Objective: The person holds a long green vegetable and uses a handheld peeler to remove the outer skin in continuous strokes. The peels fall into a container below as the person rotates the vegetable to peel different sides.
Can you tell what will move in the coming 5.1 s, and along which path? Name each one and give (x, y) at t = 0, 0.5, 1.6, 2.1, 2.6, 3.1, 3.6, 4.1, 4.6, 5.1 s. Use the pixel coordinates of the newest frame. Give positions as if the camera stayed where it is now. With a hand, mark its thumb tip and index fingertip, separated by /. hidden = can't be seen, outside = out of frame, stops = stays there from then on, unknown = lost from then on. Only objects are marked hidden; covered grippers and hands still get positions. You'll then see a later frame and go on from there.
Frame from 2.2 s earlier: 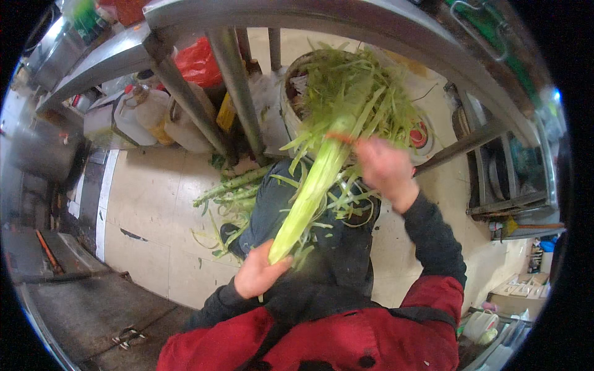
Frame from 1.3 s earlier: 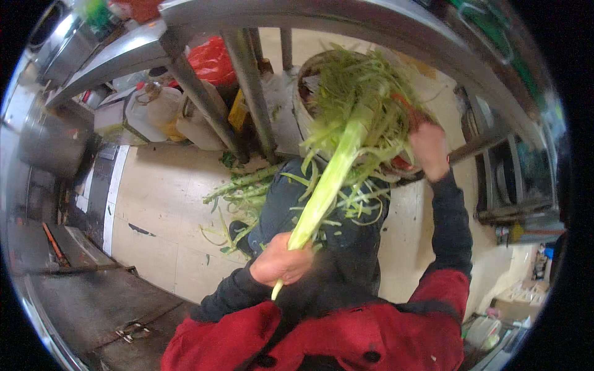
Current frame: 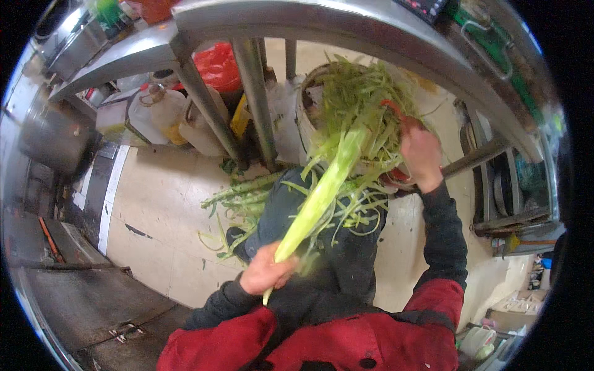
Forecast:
long green celtuce stalk: (327, 188) (329, 184) (334, 188) (334, 194) (339, 187) (339, 187) (335, 195) (334, 197) (334, 188) (332, 197)
orange handheld peeler: (399, 114) (317, 233) (381, 131) (417, 105) (336, 208) (356, 178) (410, 116) (402, 115) (385, 137) (387, 128)
left hand: (298, 260)/(296, 255) (316, 241)/(311, 246) (306, 263)/(301, 258) (298, 270)/(289, 260) (323, 250)/(314, 258) (313, 259)/(307, 266) (301, 273)/(298, 274) (301, 269)/(297, 273) (304, 241)/(291, 220) (309, 253)/(312, 251)
right hand: (404, 136)/(404, 132) (337, 227)/(337, 221) (391, 153)/(388, 148) (413, 120)/(411, 116) (353, 211)/(355, 206) (374, 188)/(374, 185) (415, 133)/(412, 130) (409, 132)/(408, 129) (390, 152)/(391, 151) (398, 153)/(395, 149)

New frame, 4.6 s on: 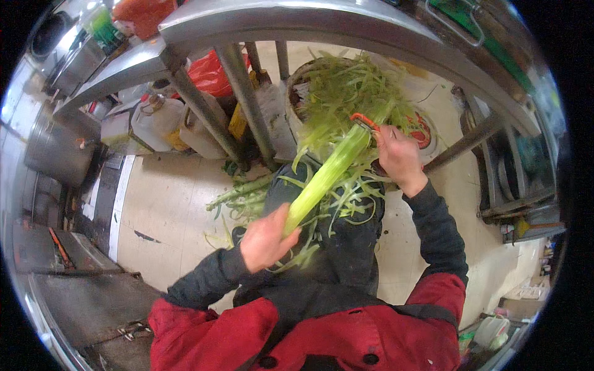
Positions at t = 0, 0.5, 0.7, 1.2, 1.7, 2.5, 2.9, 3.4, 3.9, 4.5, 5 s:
long green celtuce stalk: (325, 179) (322, 187) (324, 185) (332, 188) (345, 192) (339, 187) (340, 186) (333, 190) stops
orange handheld peeler: (372, 125) (375, 117) (392, 108) (403, 111) (430, 123) (368, 159) (426, 107) (372, 135) (339, 191) (350, 182) (410, 115)
left hand: (299, 232)/(285, 212) (303, 242)/(306, 241) (303, 244)/(306, 243) (302, 258)/(299, 255) (321, 249)/(317, 245) (314, 251)/(311, 243) (308, 254)/(304, 247) (318, 242)/(319, 245) (313, 244)/(315, 247) (313, 252)/(315, 250) (310, 258)/(312, 252)
right hand: (378, 140)/(380, 138) (388, 140)/(385, 137) (401, 130)/(398, 128) (406, 121)/(405, 114) (428, 143)/(430, 139) (385, 169)/(386, 165) (427, 122)/(427, 121) (387, 154)/(385, 149) (362, 183)/(361, 181) (370, 176)/(369, 174) (415, 139)/(414, 133)

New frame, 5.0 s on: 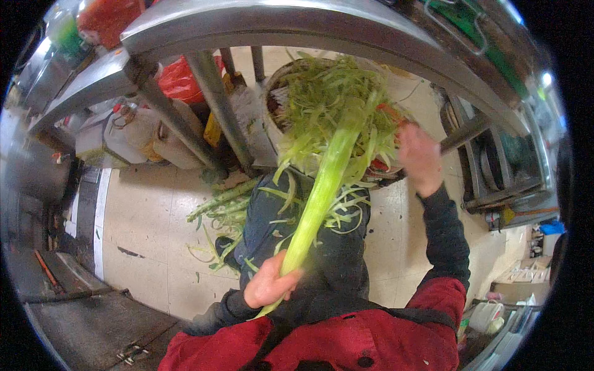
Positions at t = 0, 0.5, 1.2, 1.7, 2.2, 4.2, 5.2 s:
long green celtuce stalk: (320, 198) (322, 198) (318, 196) (307, 203) (315, 199) stops
orange handheld peeler: (395, 117) (406, 104) (395, 106) (354, 116) (358, 146) (345, 149) (401, 125)
left hand: (300, 272)/(300, 265) (298, 270)/(300, 265) (293, 263)/(293, 272) (286, 259)/(293, 266) (296, 252)/(303, 257) (294, 265)/(279, 256) (298, 260)/(290, 259)
right hand: (401, 142)/(401, 136) (408, 121)/(411, 115) (399, 125)/(399, 121) (368, 131)/(369, 127) (376, 155)/(375, 151) (367, 159)/(367, 156) (411, 145)/(408, 140)

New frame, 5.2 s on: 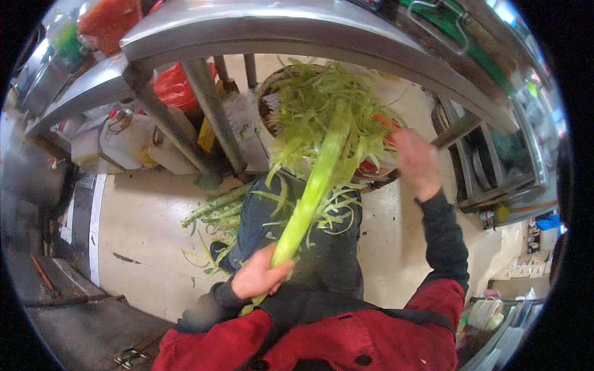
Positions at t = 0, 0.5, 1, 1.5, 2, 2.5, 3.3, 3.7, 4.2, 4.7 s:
long green celtuce stalk: (309, 201) (303, 215) (306, 210) (307, 209) (307, 212) (307, 214) (306, 221) (304, 218) (303, 204) (305, 210)
orange handheld peeler: (390, 127) (388, 114) (379, 116) (365, 123) (327, 182) (333, 182) (389, 114) (350, 147) (360, 142) (384, 114)
left hand: (291, 261)/(284, 260) (281, 271)/(279, 274) (285, 266)/(280, 272) (286, 270)/(280, 269) (290, 263)/(285, 271) (286, 264)/(282, 273) (281, 269)/(270, 284) (283, 264)/(276, 277) (279, 249)/(271, 238) (283, 262)/(274, 263)
right hand: (400, 145)/(397, 141) (389, 131)/(386, 124) (385, 136)/(385, 132) (380, 149)/(378, 144) (350, 180)/(349, 178) (355, 185)/(352, 180) (393, 135)/(394, 129) (368, 158)/(366, 155) (368, 154)/(370, 153) (389, 138)/(392, 136)

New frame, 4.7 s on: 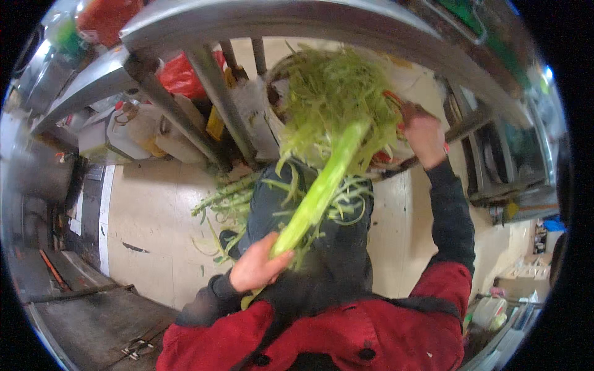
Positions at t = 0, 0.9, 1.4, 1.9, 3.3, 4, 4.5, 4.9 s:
orange handheld peeler: (397, 102) (355, 141) (347, 158) (348, 153) (393, 106) (386, 107) (397, 105) (369, 114)
left hand: (292, 252)/(283, 253) (292, 256)/(278, 249) (293, 252)/(278, 244) (301, 247)/(299, 249) (288, 258)/(285, 259) stops
right hand: (402, 127)/(405, 125) (373, 150)/(373, 146) (365, 165)/(365, 159) (370, 171)/(367, 166) (397, 125)/(396, 121) (394, 127)/(395, 125) (402, 123)/(402, 117) (384, 135)/(383, 132)

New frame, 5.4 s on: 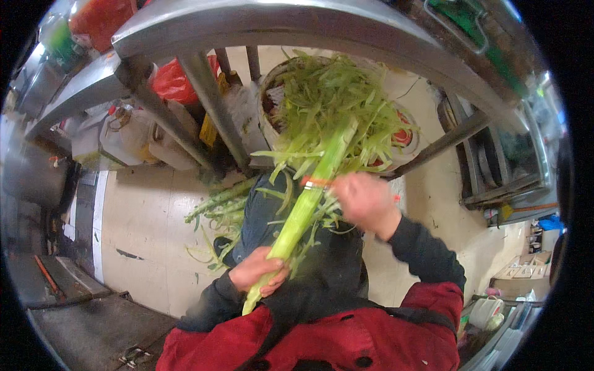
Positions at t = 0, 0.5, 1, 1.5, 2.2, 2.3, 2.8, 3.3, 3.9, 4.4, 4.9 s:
orange handheld peeler: (324, 184) (319, 190) (352, 142) (307, 212) (358, 124) (380, 112) (355, 127) (334, 171) (333, 176) (366, 140) (368, 135)
left hand: (283, 262)/(284, 270) (280, 259)/(281, 272) (282, 255)/(278, 255) (287, 253)/(285, 257) (279, 257)/(274, 264) (277, 259)/(272, 265) (278, 266)/(268, 266) (280, 266)/(266, 259) (275, 266)/(260, 257) (285, 270)/(274, 256) (277, 267)/(275, 276)
right hand: (348, 184)/(345, 180) (342, 183)/(340, 180) (362, 153)/(367, 150) (326, 209)/(328, 204) (370, 144)/(367, 137) (388, 127)/(387, 118) (369, 144)/(368, 137) (353, 170)/(353, 167) (351, 183)/(352, 179) (375, 156)/(381, 155) (379, 155)/(379, 151)

